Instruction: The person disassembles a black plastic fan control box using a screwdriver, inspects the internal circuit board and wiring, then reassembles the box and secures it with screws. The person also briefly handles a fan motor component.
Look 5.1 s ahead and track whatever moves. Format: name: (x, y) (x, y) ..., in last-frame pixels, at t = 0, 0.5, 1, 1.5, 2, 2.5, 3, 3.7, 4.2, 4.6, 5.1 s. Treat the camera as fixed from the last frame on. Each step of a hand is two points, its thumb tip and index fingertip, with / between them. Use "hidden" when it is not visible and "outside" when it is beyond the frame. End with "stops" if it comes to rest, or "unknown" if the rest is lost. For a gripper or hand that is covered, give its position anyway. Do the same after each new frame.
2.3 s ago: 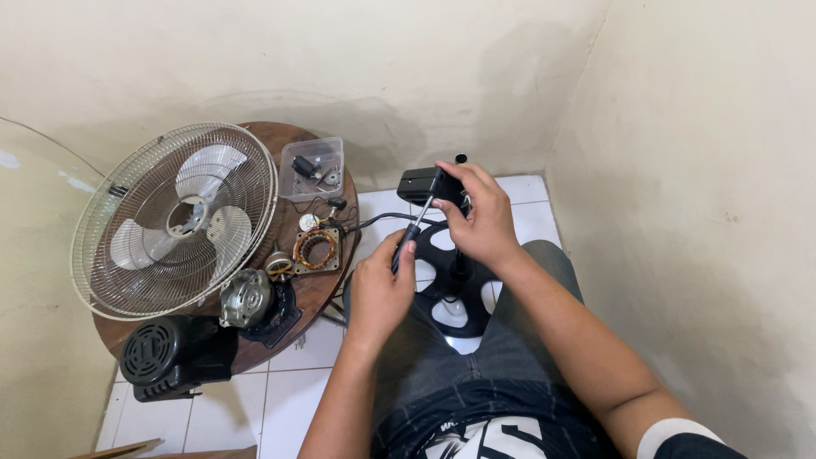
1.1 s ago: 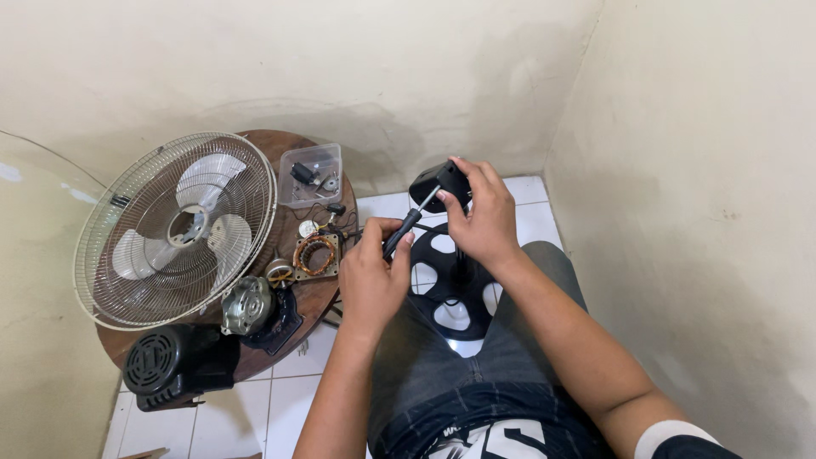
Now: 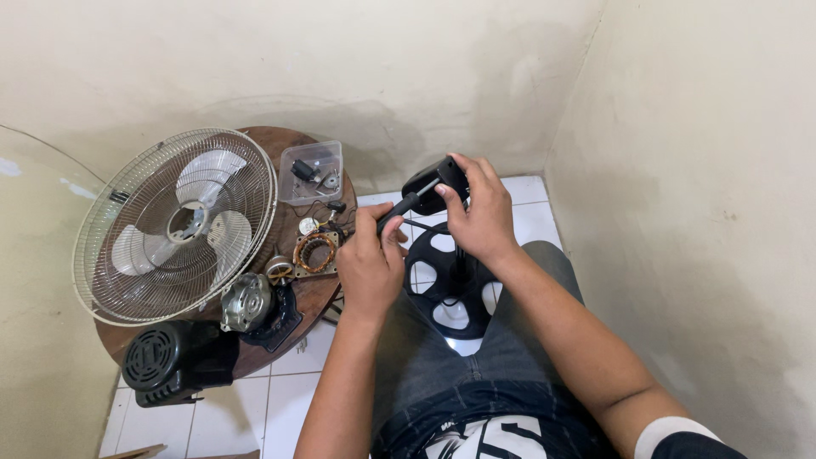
black-handled screwdriver: (408, 201) (413, 205) (416, 201) (417, 200) (418, 197) (417, 202) (415, 209) (415, 217) stops
left hand: (396, 215)/(390, 208) (405, 215)/(400, 205) (402, 213)/(400, 205) (402, 220)/(405, 206) (407, 218)/(403, 194) (407, 218)/(402, 203) (409, 225)/(400, 211) (406, 236)/(393, 225) (406, 233)/(405, 239) (405, 237)/(397, 235) (409, 234)/(395, 229)
right hand: (442, 187)/(452, 156) (444, 186)/(454, 158) (443, 188)/(454, 160) (444, 185)/(450, 159) (448, 183)/(457, 158) (448, 183)/(460, 153) (447, 189)/(460, 157) (445, 193)/(458, 165) stops

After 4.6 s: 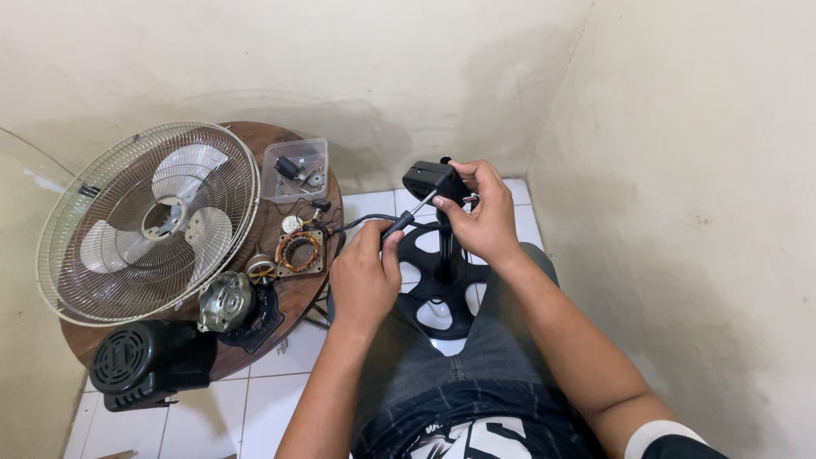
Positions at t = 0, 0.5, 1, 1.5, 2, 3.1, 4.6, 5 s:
black-handled screwdriver: (407, 218) (405, 220) (401, 223) (373, 222) (369, 225) (363, 216) (345, 211) (346, 208)
black control box cover: (435, 184) (434, 183) (426, 194) (422, 213) (423, 219) (404, 221) (405, 217) (398, 219)
black control box with circuit board: (431, 176) (430, 174) (422, 183) (418, 199) (420, 204) (416, 220) (427, 221) (426, 223)
left hand: (396, 234)/(389, 232) (401, 231)/(387, 226) (386, 229)/(385, 233) (399, 233)/(383, 227) (409, 242)/(384, 208) (373, 225)/(381, 224) (415, 254)/(366, 224) (409, 254)/(363, 220)
right hand: (437, 199)/(452, 170) (437, 196)/(450, 166) (437, 200)/(446, 167) (449, 201)/(439, 171) (453, 215)/(447, 177) (423, 260)/(421, 180) (412, 245)/(425, 180) (404, 241)/(415, 181)

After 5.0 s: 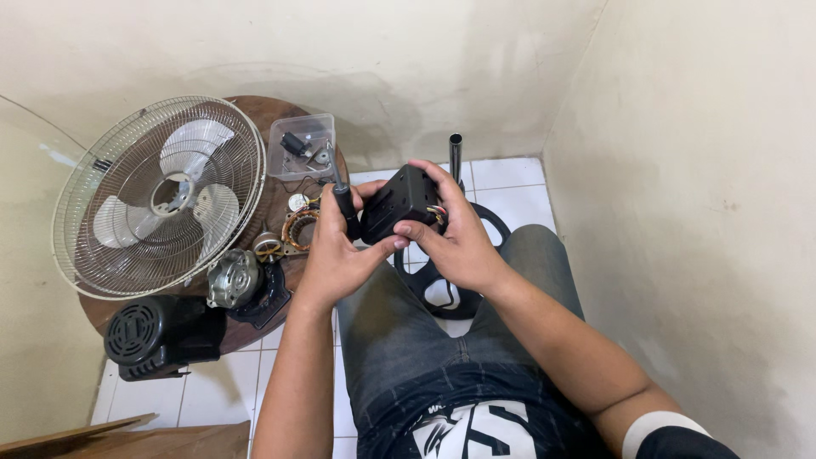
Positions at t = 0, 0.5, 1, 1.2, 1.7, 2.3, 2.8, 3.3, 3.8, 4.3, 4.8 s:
black-handled screwdriver: (342, 193) (327, 190) (317, 192) (316, 192) (316, 191) (311, 187) (305, 188) (265, 220) (256, 229) (281, 239) (298, 242)
black control box cover: (395, 204) (379, 205) (368, 211) (368, 212) (370, 210) (366, 200) (357, 199) (311, 222) (298, 232) (324, 242) (342, 251)
black control box with circuit board: (425, 208) (411, 213) (401, 225) (401, 227) (401, 229) (403, 217) (396, 220) (358, 239) (365, 270) (374, 278) (379, 272)
left hand: (407, 240)/(359, 205) (382, 246)/(343, 208) (369, 254)/(334, 211) (368, 255)/(335, 209) (363, 256)/(334, 209) (369, 240)/(330, 208) (367, 232)/(323, 208) (330, 250)/(283, 233) (329, 261)/(274, 235) (331, 255)/(297, 256) (333, 262)/(317, 256)
right hand: (401, 226)/(413, 164) (386, 238)/(403, 162) (373, 251)/(396, 168) (370, 255)/(399, 170) (373, 258)/(410, 185) (402, 239)/(426, 176) (407, 231)/(414, 176) (372, 240)/(357, 189) (391, 265)/(349, 223) (397, 270)/(357, 236) (406, 266)/(361, 230)

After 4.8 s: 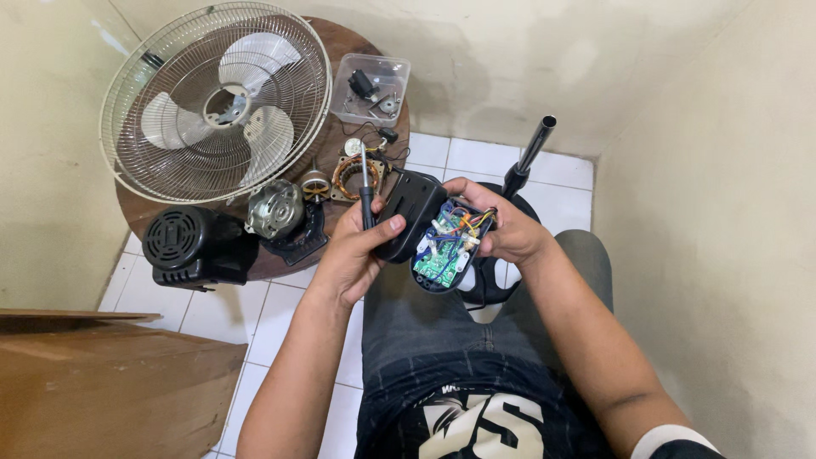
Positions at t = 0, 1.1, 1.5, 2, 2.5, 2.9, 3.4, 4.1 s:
black-handled screwdriver: (366, 193) (395, 202) (390, 212) (335, 220) (316, 168) (324, 156) (333, 156) (416, 167)
black control box cover: (409, 213) (442, 226) (436, 228) (373, 223) (347, 175) (350, 167) (351, 171) (356, 180)
black control box with circuit board: (449, 245) (482, 211) (474, 212) (424, 214) (394, 206) (394, 202) (402, 201) (468, 190)
left hand: (399, 222)/(380, 211) (446, 233)/(433, 201) (444, 233)/(426, 217) (371, 223)/(357, 225) (350, 174)/(335, 179) (352, 168)/(332, 172) (351, 171)/(330, 176) (459, 197)/(432, 188)
right hand: (486, 247)/(434, 194) (499, 213)/(481, 169) (487, 213)/(485, 176) (444, 209)/(436, 197) (412, 198)/(409, 192) (412, 194)/(409, 190) (424, 193)/(418, 189) (491, 187)/(490, 159)

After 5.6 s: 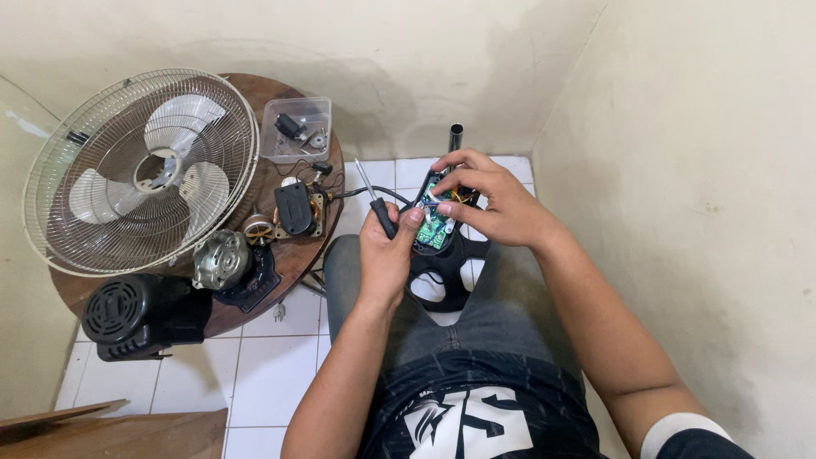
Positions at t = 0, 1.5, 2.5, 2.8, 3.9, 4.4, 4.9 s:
black control box with circuit board: (437, 214) (438, 239) stops
left hand: (418, 210)/(401, 219) (433, 232)/(403, 227) stops
right hand: (443, 212)/(437, 197) (479, 215)/(468, 209) (464, 219)/(450, 217) (463, 220)/(447, 216) (465, 219)/(446, 215) (469, 220)/(452, 222) (464, 230)/(453, 227)

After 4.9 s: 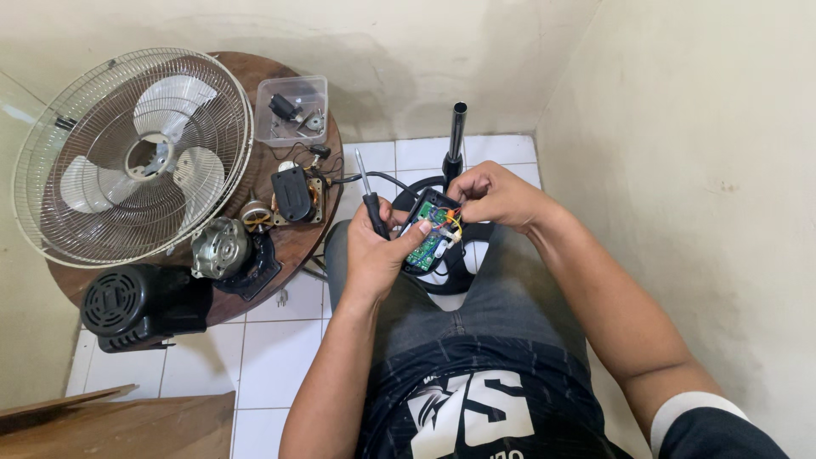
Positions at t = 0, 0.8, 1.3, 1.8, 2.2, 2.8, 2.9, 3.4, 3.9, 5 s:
black-handled screwdriver: (371, 199) (364, 196) (357, 199) (332, 212) (341, 211) (326, 213) (310, 216) (283, 185) (344, 188) (371, 188)
black control box cover: (291, 193) (291, 193) (291, 193) (291, 193) (291, 193) (291, 193) (291, 193) (293, 190) (369, 183) (432, 213)
black control box with circuit board: (431, 231) (426, 223) (418, 220) (392, 213) (393, 219) (388, 216) (383, 215) (378, 214) (412, 190) (434, 213)
left hand: (427, 226)/(392, 217) (419, 214)/(386, 209) (410, 214)/(380, 212) (383, 211)/(356, 221) (388, 214)/(363, 226) (362, 214)/(349, 219) (345, 214)/(330, 221) (322, 198)/(283, 198) (396, 207)/(347, 182) (415, 200)/(395, 192)
right hand: (464, 218)/(453, 216) (440, 242)/(430, 207) (432, 218)/(423, 192) (425, 202)/(413, 197) (412, 191)/(401, 199) (408, 191)/(404, 201) (403, 191)/(397, 198) (397, 189)/(392, 195) (448, 164)/(418, 177) (446, 200)/(437, 190)

